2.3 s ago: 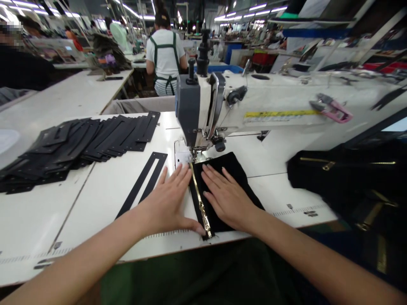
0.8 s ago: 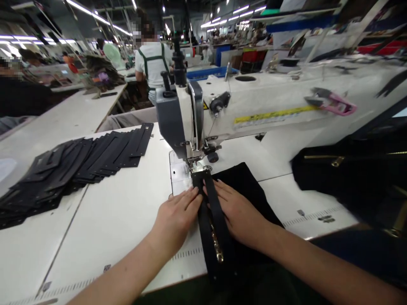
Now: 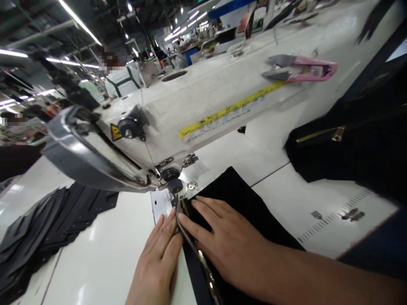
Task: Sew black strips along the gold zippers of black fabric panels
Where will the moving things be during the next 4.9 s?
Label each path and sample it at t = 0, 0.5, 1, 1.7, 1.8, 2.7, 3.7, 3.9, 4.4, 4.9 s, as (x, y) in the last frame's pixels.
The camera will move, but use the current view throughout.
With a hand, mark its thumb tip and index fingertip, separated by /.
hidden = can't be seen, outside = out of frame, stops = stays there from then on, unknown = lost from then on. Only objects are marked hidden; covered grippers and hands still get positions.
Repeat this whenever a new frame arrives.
black fabric panel with gold zipper: (235, 222) (237, 215) (241, 226) (230, 236) (227, 234) (212, 208) (217, 208) (213, 211) (216, 227) (216, 221)
black slotted strip: (198, 261) (197, 247) (204, 260) (195, 275) (192, 269) (178, 235) (189, 238) (182, 241) (177, 246) (179, 244)
left hand: (178, 249)/(188, 230) (177, 251)/(186, 227) (177, 245)/(189, 224) (174, 248)/(187, 227) (172, 244)/(185, 224) (166, 223)/(177, 208) (170, 215)/(179, 204) (170, 215)/(178, 206) (172, 236)/(179, 223) (165, 246)/(177, 229)
right hand: (197, 239)/(180, 217) (197, 246)/(185, 213) (202, 241)/(188, 214) (206, 246)/(178, 225) (204, 241)/(177, 221) (196, 220)/(171, 204) (190, 217)/(173, 204) (195, 260)/(176, 243) outside/(195, 284) (204, 296)/(196, 284)

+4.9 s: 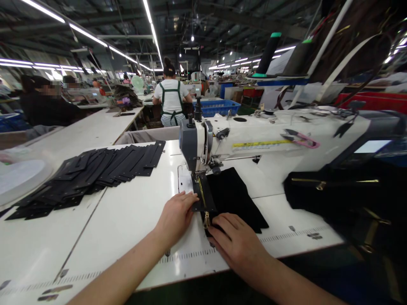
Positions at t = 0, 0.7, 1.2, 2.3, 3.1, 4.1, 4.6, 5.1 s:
black fabric panel with gold zipper: (230, 200) (228, 199) (231, 197) (230, 197) (224, 185) (222, 182) (222, 185) (224, 180)
black slotted strip: (205, 203) (202, 198) (204, 195) (205, 198) (202, 185) stops
left hand: (190, 206)/(201, 199) (193, 210)/(202, 203) (195, 208)/(204, 203) (200, 199)/(204, 197) (196, 188)/(202, 186) (192, 191)/(199, 191) (196, 193)/(203, 191) (194, 199)/(203, 193)
right hand: (213, 235)/(208, 230) (216, 230)/(208, 229) (213, 227)/(207, 229) (215, 224)/(205, 213) (205, 202)/(198, 192) (206, 184)/(201, 186) (208, 178)/(207, 181) (212, 194)/(204, 192)

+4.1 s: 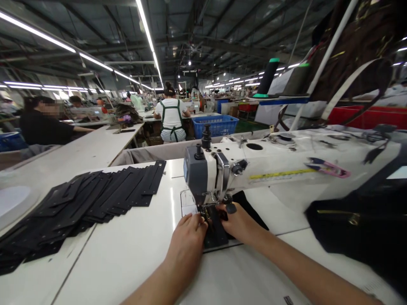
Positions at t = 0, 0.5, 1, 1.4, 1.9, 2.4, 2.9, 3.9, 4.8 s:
black fabric panel with gold zipper: (237, 217) (236, 220) (239, 214) (242, 213) (239, 207) (236, 202) (235, 202) (238, 203) (245, 224)
black slotted strip: (211, 222) (214, 223) (213, 223) (213, 221) (212, 212) (210, 211) (208, 212) (208, 211) (234, 203)
left hand: (201, 230)/(209, 228) (206, 233)/(214, 228) (204, 241)/(215, 232) (211, 245)/(217, 242) (209, 231)/(213, 229) (203, 223)/(211, 217) (204, 220)/(207, 224) (211, 235)/(217, 228) (184, 220)/(199, 228)
right hand: (217, 218)/(211, 220) (218, 208)/(217, 211) (226, 233)/(216, 230) (226, 239)/(215, 233) (223, 226)/(217, 227) (219, 214)/(213, 216) (219, 213)/(215, 216) (241, 227)/(234, 227) unknown

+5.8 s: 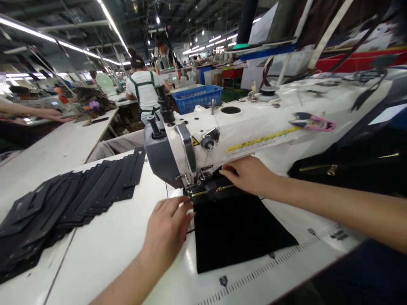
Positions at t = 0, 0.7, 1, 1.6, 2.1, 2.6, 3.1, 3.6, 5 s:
black fabric panel with gold zipper: (234, 227) (228, 228) (230, 228) (231, 229) (230, 225) (226, 222) (226, 218) (204, 255) (238, 236)
black slotted strip: (219, 190) (224, 189) (225, 187) (224, 186) (224, 183) (221, 181) (218, 181) (212, 243) (203, 238)
left hand: (195, 214)/(199, 209) (186, 203)/(191, 203) (185, 207)/(193, 207) (189, 206)/(195, 203) (189, 202)/(193, 200) (187, 198)/(191, 200) (184, 200)/(189, 201) (183, 242)/(196, 232) (191, 246)/(200, 244)

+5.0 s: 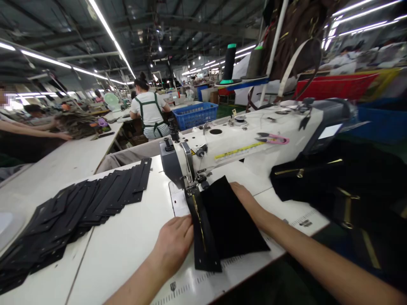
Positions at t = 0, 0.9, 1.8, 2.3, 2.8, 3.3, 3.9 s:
left hand: (192, 229)/(199, 229) (193, 219)/(197, 212) (193, 221)/(198, 211) (193, 219)/(198, 208) (189, 219)/(194, 202) (193, 217)/(198, 206) (189, 217)/(197, 204)
right hand: (220, 192)/(219, 189) (223, 185)/(218, 185) (215, 182)/(214, 185) (203, 209)/(200, 208) (202, 212)/(194, 198) (201, 213)/(195, 197) (200, 210)/(193, 198)

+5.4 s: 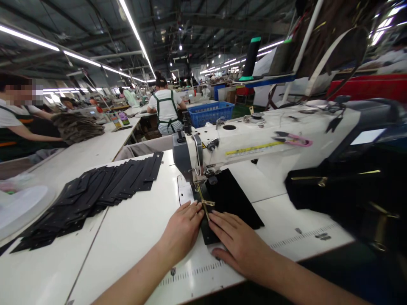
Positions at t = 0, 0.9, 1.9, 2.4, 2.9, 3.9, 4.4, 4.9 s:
black fabric panel with gold zipper: (229, 205) (226, 200) (224, 196) (222, 194) (222, 195) (224, 188) (222, 185) (220, 185)
black slotted strip: (207, 210) (206, 207) (204, 201) (203, 200) (203, 200) (201, 196) (200, 192) (199, 193)
left hand: (199, 223)/(208, 214) (201, 222)/(209, 216) (201, 208)/(206, 205) (199, 208)/(206, 204) (198, 209)/(204, 204) (197, 206)/(203, 204) (193, 202)/(200, 199) (196, 202)/(200, 201)
right hand: (214, 246)/(206, 226) (209, 212)/(204, 203) (206, 197)/(201, 193) (204, 188)/(205, 190) unknown

